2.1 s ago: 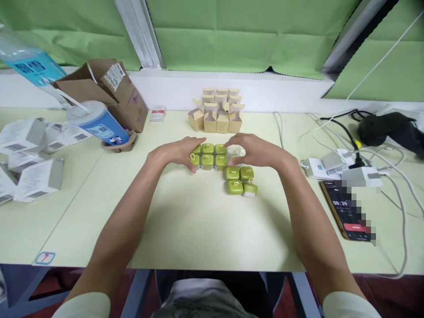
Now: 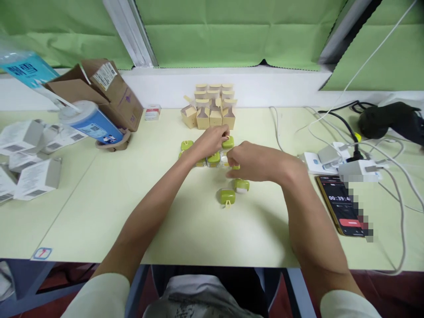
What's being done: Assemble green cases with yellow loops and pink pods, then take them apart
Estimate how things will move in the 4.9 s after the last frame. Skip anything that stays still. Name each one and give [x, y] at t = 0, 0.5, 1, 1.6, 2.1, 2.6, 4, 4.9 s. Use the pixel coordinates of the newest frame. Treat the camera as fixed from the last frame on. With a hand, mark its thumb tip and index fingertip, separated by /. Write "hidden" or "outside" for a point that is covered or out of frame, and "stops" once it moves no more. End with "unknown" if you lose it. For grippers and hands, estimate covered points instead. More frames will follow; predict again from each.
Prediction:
green case lid with yellow loop: [227, 196] hidden hidden [243, 140] [241, 143] [229, 150] [225, 156] [227, 157]
left hand: [225, 136]/[226, 140] [225, 137]/[226, 140] [226, 139]/[228, 143] [229, 148]/[228, 141] [227, 147]/[228, 147] [219, 134]/[225, 131] [212, 143]/[212, 135] [214, 168]/[226, 145]
right hand: [230, 175]/[237, 175] [220, 197]/[214, 195] [219, 196]/[212, 193] [238, 147]/[237, 140] [239, 149]/[234, 144] [232, 153]/[224, 148] [231, 158]/[227, 158] [230, 156]/[229, 161]

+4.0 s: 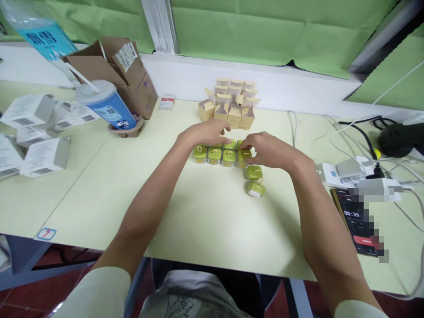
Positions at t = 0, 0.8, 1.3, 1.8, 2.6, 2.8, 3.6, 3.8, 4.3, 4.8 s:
green case lid with yellow loop: [254, 172] [254, 172] [254, 172] [254, 172] [254, 171] [256, 168] [259, 145] stops
left hand: [230, 142]/[229, 133] [229, 167]/[243, 145] unknown
right hand: [248, 159]/[244, 158] [247, 157]/[244, 162] [245, 155]/[242, 150] [241, 164]/[241, 150] [259, 169]/[259, 172] [262, 161]/[260, 164] [274, 142]/[261, 142] [275, 144]/[261, 142] [270, 142]/[259, 143] [261, 142]/[254, 143]

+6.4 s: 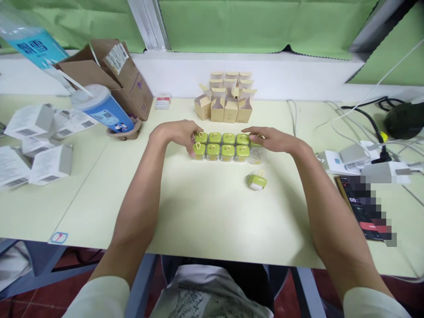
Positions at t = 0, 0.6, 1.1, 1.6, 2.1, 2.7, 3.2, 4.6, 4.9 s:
green case lid with yellow loop: [242, 151] [242, 151] [243, 160] [244, 169] [243, 158] [242, 163] [243, 161] [242, 154] [243, 154]
left hand: [196, 158]/[206, 136] [206, 160]/[219, 140] [223, 164]/[234, 127] [227, 165]/[237, 129] [232, 163]/[243, 127] [232, 165]/[244, 127] [232, 168]/[246, 127] [197, 157]/[205, 141] [197, 157]/[205, 142]
right hand: [248, 138]/[241, 133] [243, 137]/[236, 135] [237, 154]/[237, 131] [238, 168]/[232, 135] [238, 153]/[233, 137] [238, 154]/[234, 137] [240, 150]/[236, 137] [244, 159]/[238, 147] [244, 153]/[241, 132]

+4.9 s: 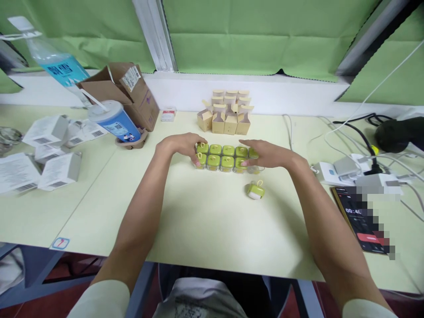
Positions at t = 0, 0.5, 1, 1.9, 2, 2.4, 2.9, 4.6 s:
green case lid with yellow loop: [256, 192] [256, 192] [256, 192] [253, 192] [250, 197] [264, 157] [258, 162] [255, 163]
left hand: [199, 165]/[207, 151] [200, 167]/[207, 147] [201, 166]/[208, 151] [201, 167]/[206, 146] [202, 168]/[205, 149] [201, 168]/[205, 151] [200, 167]/[203, 154] [194, 137]/[201, 136]
right hand: [243, 162]/[240, 142] [257, 151]/[247, 148] [256, 153]/[246, 147] [257, 196]/[249, 190] [257, 199]/[248, 195] [264, 167]/[258, 155] [263, 167]/[252, 159] [264, 145]/[258, 137]

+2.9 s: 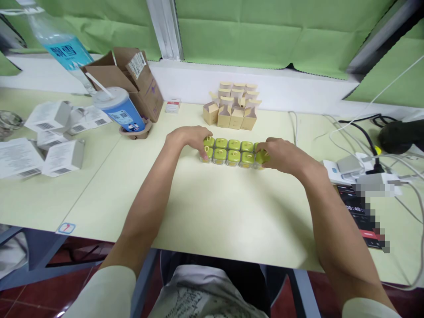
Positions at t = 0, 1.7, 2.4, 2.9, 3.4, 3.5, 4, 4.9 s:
left hand: [205, 160]/[208, 147] [201, 130]/[207, 130] [206, 132]/[210, 130] [202, 132]/[201, 129] [196, 148]/[201, 145] [195, 148]/[201, 145] [189, 143]/[194, 140] [185, 131]/[189, 126]
right hand: [268, 162]/[256, 154] [270, 141]/[264, 133] [277, 140]/[264, 140] [287, 138]/[275, 137] [266, 154]/[271, 151] [263, 158]/[268, 153] [274, 153]/[271, 148] [272, 134]/[277, 121]

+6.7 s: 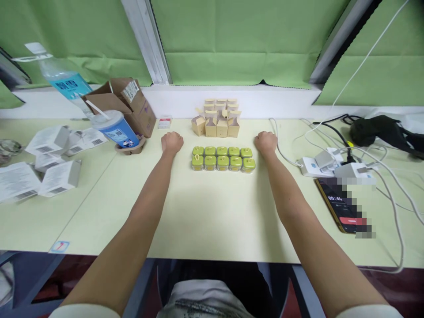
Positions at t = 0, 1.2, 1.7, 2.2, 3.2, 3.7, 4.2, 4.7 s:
left hand: [180, 138]/[178, 141] [178, 141]/[179, 145] [179, 141]/[181, 145] [185, 141]/[185, 145] [207, 148]/[209, 156] [215, 148]/[211, 147] [200, 159]/[203, 134] [205, 172]/[203, 140]
right hand: [258, 136]/[260, 138] [256, 142]/[254, 146] [257, 144]/[254, 146] [256, 143]/[253, 147] [256, 141]/[255, 146] [256, 122]/[250, 128] [208, 137]/[204, 140] [197, 158]/[196, 153]

